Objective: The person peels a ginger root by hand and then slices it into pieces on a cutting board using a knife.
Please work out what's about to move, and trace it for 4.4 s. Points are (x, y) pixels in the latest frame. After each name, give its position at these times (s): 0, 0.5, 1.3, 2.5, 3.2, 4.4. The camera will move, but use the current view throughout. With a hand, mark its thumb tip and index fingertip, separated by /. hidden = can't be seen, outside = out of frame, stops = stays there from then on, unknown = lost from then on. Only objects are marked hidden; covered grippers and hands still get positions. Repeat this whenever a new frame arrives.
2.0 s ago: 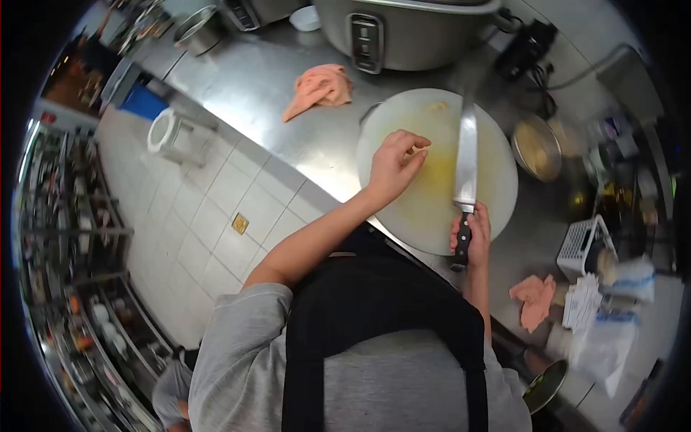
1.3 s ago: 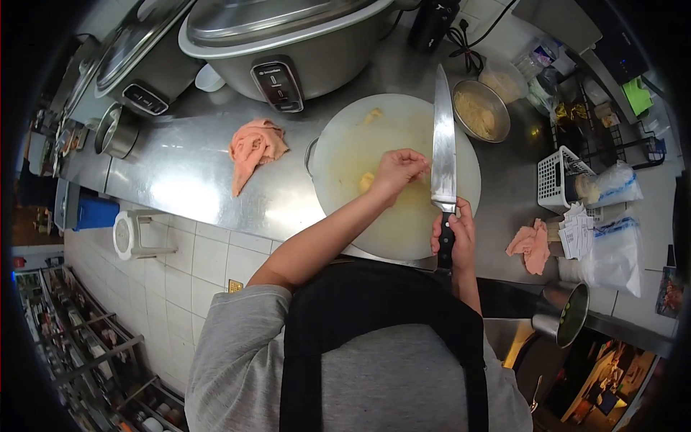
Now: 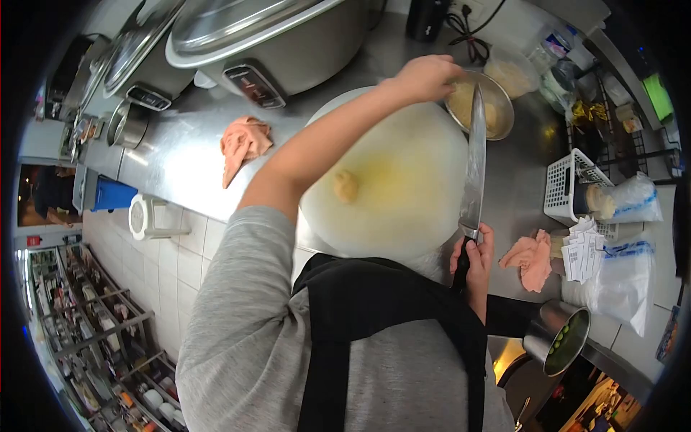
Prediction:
chef's knife with black handle: (473, 194) (411, 188) (409, 179) (409, 174) (408, 176) (410, 182)
ginger root: (345, 186) (344, 187) (351, 163) (360, 170) stops
left hand: (453, 89)/(461, 76) (345, 205)/(340, 163) (358, 174)/(343, 146) (343, 132)/(339, 122) (477, 100)/(487, 92) (348, 162)/(349, 139)
right hand: (466, 240)/(473, 221) (414, 234)/(420, 210) (410, 221)/(416, 197) stops

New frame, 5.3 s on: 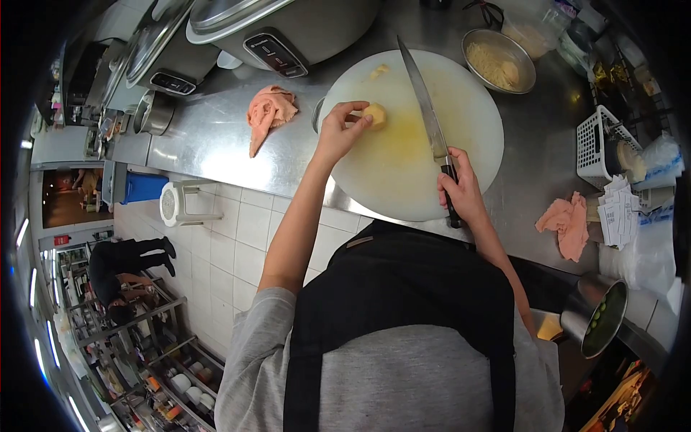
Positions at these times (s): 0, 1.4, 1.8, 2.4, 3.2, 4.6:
chef's knife with black handle: (434, 132) (432, 132) (431, 136) (431, 140) (407, 164) (392, 140)
ginger root: (374, 116) (376, 132) (380, 131) (384, 142) (377, 145) (380, 147)
left hand: (372, 120)/(366, 105) (371, 154)/(361, 129) (385, 132)/(384, 122) (391, 144)/(380, 127) (388, 152)/(374, 134) (385, 155)/(374, 136)
right hand: (439, 175)/(443, 151) (439, 174)/(442, 150) (439, 176)/(440, 152) (436, 179)/(439, 154) (438, 235)/(426, 191) (421, 191)/(408, 151)

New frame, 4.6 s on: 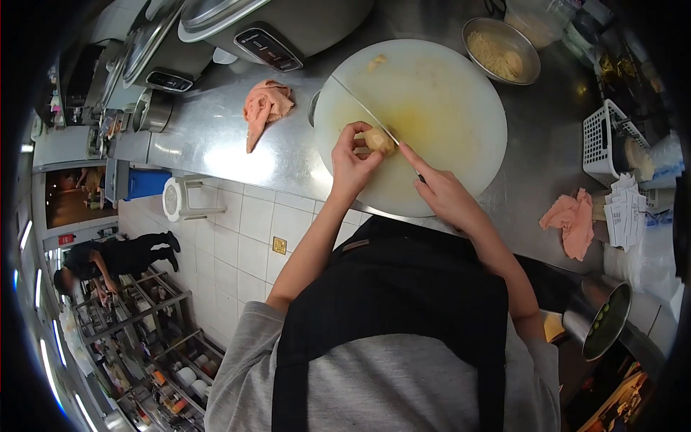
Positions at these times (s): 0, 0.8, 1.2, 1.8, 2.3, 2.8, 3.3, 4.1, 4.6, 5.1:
chef's knife with black handle: (389, 134) (447, 142) (442, 142) (437, 139) (434, 137) (435, 137) (433, 145) (428, 161) (419, 139) (423, 153)
ginger root: (378, 140) (370, 137) (370, 137) (383, 140) (393, 138) (395, 141) (401, 141) (403, 147) stops
small ginger skin offcut: hidden (373, 86) (371, 69) stops
left hand: (383, 150)/(371, 130) (370, 82)/(371, 78) (353, 72)/(344, 59) (383, 130)/(374, 126) (386, 152)/(381, 130) (385, 155)/(385, 127) (398, 151)/(394, 130) (404, 157)/(406, 139) stops
right hand: (420, 187)/(405, 146) (460, 214)/(464, 172) (456, 212)/(461, 172) (453, 206)/(457, 165) (452, 203)/(457, 163) (452, 203)/(455, 163) (452, 215)/(452, 170) (455, 241)/(453, 200) (449, 209)/(445, 162) (452, 232)/(449, 186)

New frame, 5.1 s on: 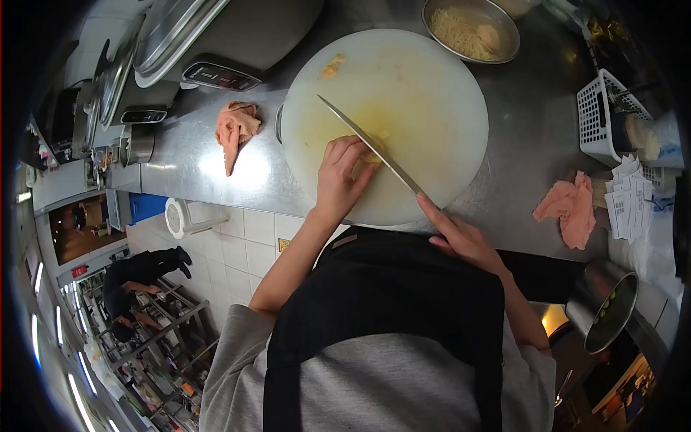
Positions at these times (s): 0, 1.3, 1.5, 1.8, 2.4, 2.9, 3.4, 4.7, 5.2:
chef's knife with black handle: (389, 162) (393, 154) (392, 153) (388, 152) (386, 154) (379, 148) (388, 149) (379, 147) (378, 142)
left hand: (372, 166)/(370, 148) (371, 139)/(374, 132) (364, 131)/(368, 122) (370, 161)/(367, 144) (371, 159)/(367, 145) (370, 159)/(368, 144) (380, 144)/(378, 130) (372, 158)/(367, 146) (370, 159)/(367, 145)
right hand: (431, 241)/(419, 196) (429, 222)/(415, 178) (430, 222)/(417, 177) (434, 230)/(421, 183) (435, 233)/(420, 187) (429, 222)/(414, 173) (426, 213)/(413, 168) (428, 221)/(409, 175) (421, 209)/(407, 162)

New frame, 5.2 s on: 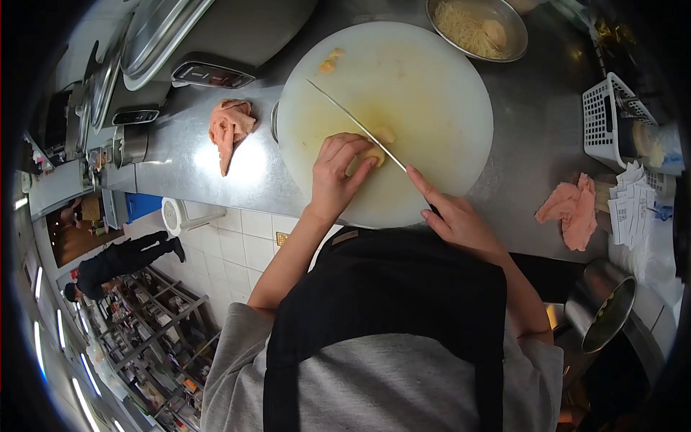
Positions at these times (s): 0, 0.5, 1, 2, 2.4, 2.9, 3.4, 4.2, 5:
right hand: (424, 212)/(410, 165) (432, 235)/(414, 191) (423, 210)/(406, 163) (425, 230)/(408, 182) (420, 213)/(401, 167) (420, 209)/(406, 162) (425, 232)/(410, 183) (419, 209)/(403, 163) (421, 226)/(407, 177)

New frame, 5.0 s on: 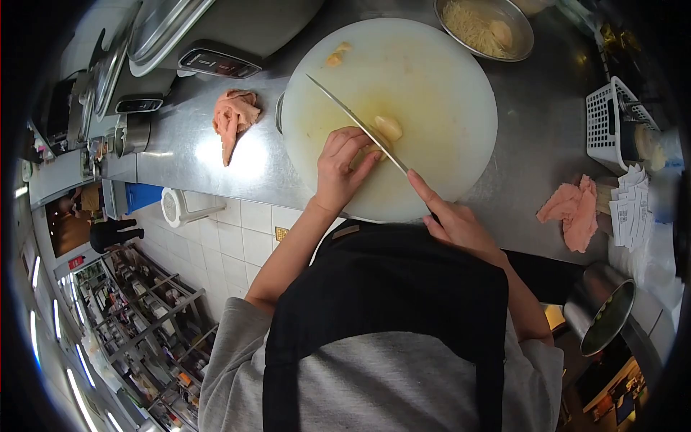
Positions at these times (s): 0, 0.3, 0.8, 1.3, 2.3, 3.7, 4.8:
right hand: (424, 219)/(411, 170) (432, 223)/(415, 176) (429, 212)/(416, 163) (430, 233)/(416, 185) (419, 202)/(404, 156) (427, 222)/(412, 173) (425, 228)/(412, 178)

